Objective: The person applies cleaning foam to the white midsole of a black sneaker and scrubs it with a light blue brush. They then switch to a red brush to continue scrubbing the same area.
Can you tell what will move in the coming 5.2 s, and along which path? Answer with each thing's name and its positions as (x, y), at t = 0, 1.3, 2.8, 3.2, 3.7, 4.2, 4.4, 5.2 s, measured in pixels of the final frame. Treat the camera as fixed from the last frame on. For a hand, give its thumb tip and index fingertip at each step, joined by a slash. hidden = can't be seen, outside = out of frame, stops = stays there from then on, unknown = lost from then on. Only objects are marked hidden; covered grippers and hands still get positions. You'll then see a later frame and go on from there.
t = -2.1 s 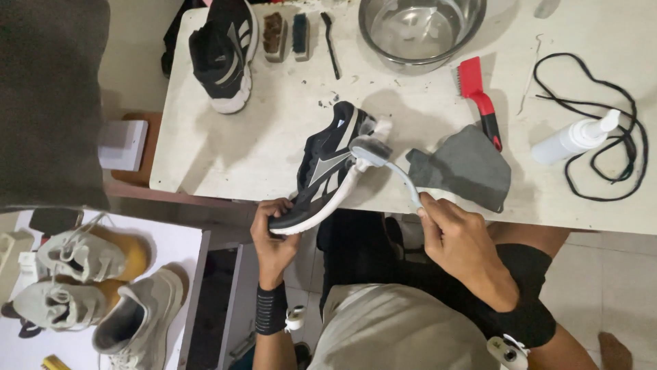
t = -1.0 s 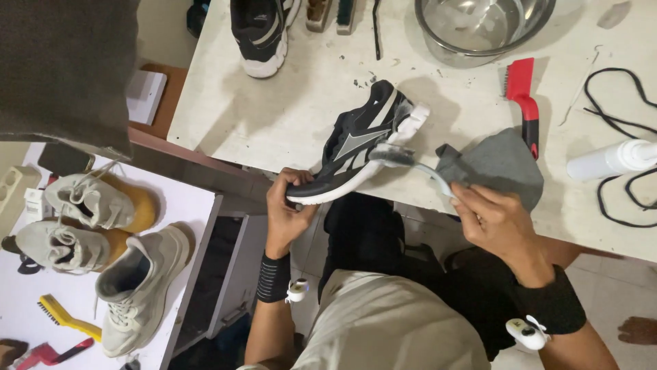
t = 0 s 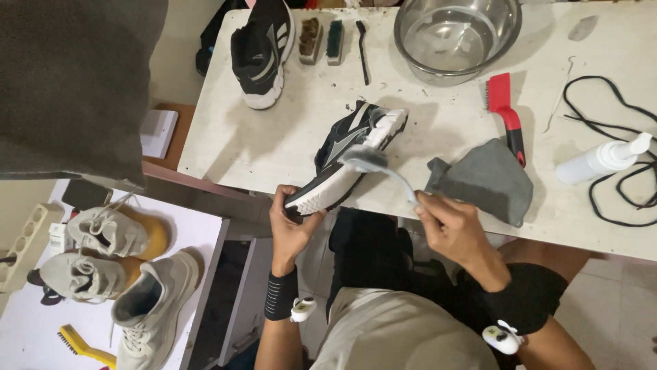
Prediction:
black sneaker with white midsole: (347, 159) (347, 161) (357, 169) (349, 160) (355, 162) stops
light blue long-handled brush: (393, 175) (395, 176) (452, 140) (426, 160) (410, 161) (404, 165) (403, 174) (524, 125)
left hand: (320, 210)/(298, 198) (321, 214)/(299, 204) (322, 209)/(303, 211) (327, 211)/(304, 204) (337, 215)/(314, 206) stops
right hand: (416, 209)/(410, 197) (417, 211)/(411, 199) (457, 178)/(459, 165) (439, 205)/(439, 192) (422, 200)/(422, 186) (420, 203)/(418, 189) (421, 217)/(418, 201) (519, 176)/(521, 167)

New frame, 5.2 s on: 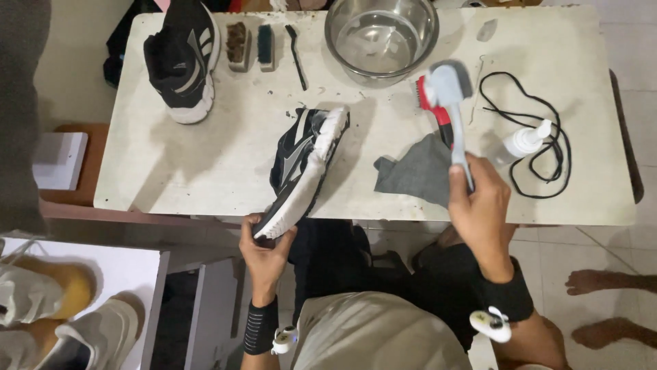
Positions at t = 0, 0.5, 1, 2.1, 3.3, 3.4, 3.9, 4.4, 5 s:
light blue long-handled brush: (456, 121) (462, 97) (433, 100) stops
red brush with black grip: (439, 113) (439, 113) (436, 113) (428, 115) (355, 152) (353, 143) (350, 150) (357, 146) (346, 148)
right hand: (455, 167)/(455, 158) (464, 124)/(471, 105) (434, 123)/(450, 119) (437, 129)/(448, 115) (369, 167)/(363, 151) (368, 157)/(363, 140) (365, 166)/(357, 149) (373, 161)/(364, 145) (365, 158)/(354, 145)

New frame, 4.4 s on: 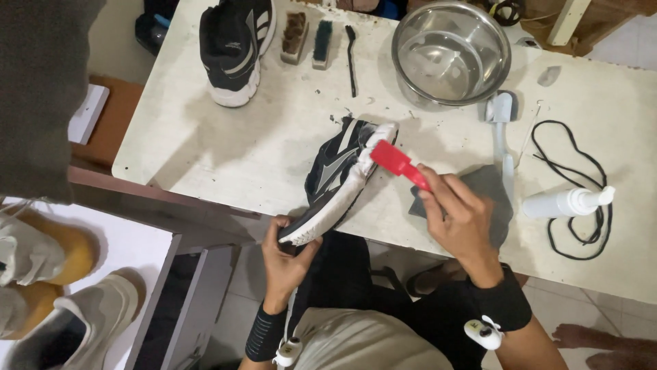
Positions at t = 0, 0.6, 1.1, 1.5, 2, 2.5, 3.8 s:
red brush with black grip: (414, 175) (406, 175) (415, 173) (402, 167) (404, 171) (407, 175) (409, 166)
right hand: (422, 190)/(417, 172) (417, 187)/(409, 171) (428, 185)/(421, 168) (412, 178)/(406, 162) (414, 181)/(407, 165) (418, 185)/(412, 170) (426, 178)/(417, 160)

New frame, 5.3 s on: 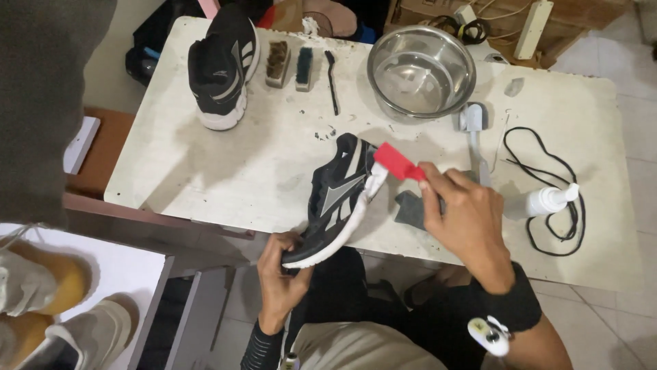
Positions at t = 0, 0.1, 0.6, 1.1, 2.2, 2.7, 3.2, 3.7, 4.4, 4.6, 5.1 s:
black sneaker with white midsole: (336, 202) (340, 202) (343, 205) (344, 205) (346, 204) (350, 209) (351, 209) (353, 211) (350, 205) stops
red brush with black grip: (416, 174) (409, 199) (414, 204) (424, 188) (432, 173) (437, 171) (438, 166) (434, 163) (439, 179) (445, 198) (445, 198)
left hand: (308, 253)/(293, 257) (311, 254)/(297, 256) (310, 257)/(299, 257) (311, 258)/(302, 257) (307, 253)/(297, 250) (298, 256)/(297, 256) (298, 254)/(299, 256) (297, 254)/(299, 255) (298, 249)/(293, 251) (303, 236)/(299, 251) (306, 240)/(294, 249)
right hand: (429, 182)/(421, 166) (420, 211)/(412, 189) (425, 214)/(418, 192) (435, 197)/(429, 181) (444, 185)/(439, 166) (451, 178)/(445, 167) (456, 169)/(438, 164) (449, 165)/(434, 158) (449, 190)/(444, 171) (454, 211)/(450, 194) (453, 210)/(450, 197)

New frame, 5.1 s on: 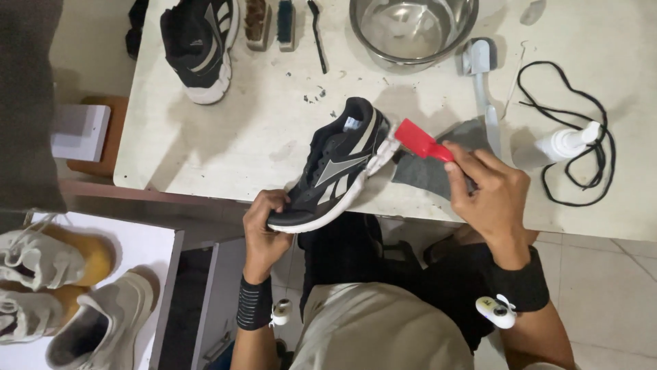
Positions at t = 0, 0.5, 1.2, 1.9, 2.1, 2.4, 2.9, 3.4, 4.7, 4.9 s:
black sneaker with white midsole: (335, 168) (328, 159) (331, 159) (328, 157) (329, 157) (326, 153) (326, 152) (319, 156) stops
red brush with black grip: (438, 152) (394, 176) (388, 185) (363, 213) (392, 182) (362, 201) (379, 186) (370, 171) (367, 180) (363, 184)
left hand: (296, 208)/(283, 217) (293, 205)/(279, 213) (292, 207)/(278, 212) (291, 205)/(276, 211) (292, 204)/(278, 210) (295, 203)/(273, 208) (301, 209)/(278, 207) stops
right hand: (448, 165)/(444, 151) (406, 189)/(399, 176) (406, 192)/(399, 182) (379, 221)/(370, 209) (408, 189)/(400, 180) (373, 208)/(366, 195) (389, 199)/(384, 179) (381, 181)/(376, 161) (376, 194)/(374, 174) (369, 198)/(366, 178)

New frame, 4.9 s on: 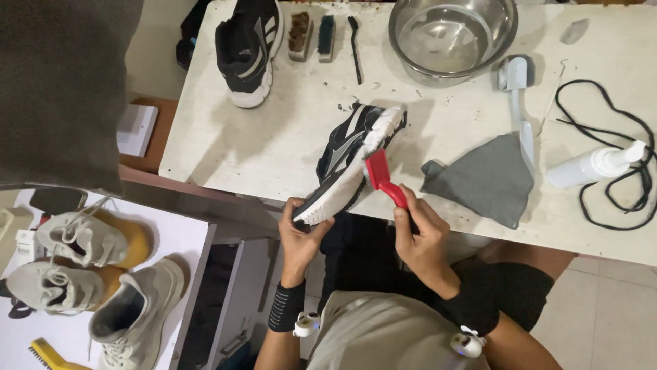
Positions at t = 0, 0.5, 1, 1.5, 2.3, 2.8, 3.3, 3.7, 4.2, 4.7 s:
red brush with black grip: (393, 191) (381, 202) (378, 196) (377, 196) (393, 194) (397, 196) (402, 192) (400, 185) (404, 185) (396, 188)
right hand: (399, 205)/(397, 186) (385, 216)/(388, 197) (386, 210)/(388, 190) (385, 209)/(383, 188) (405, 207)/(402, 187) (409, 207)/(404, 187) (409, 203)/(406, 184) (409, 197)/(407, 178) (411, 198)/(410, 180) (405, 200)/(401, 181)

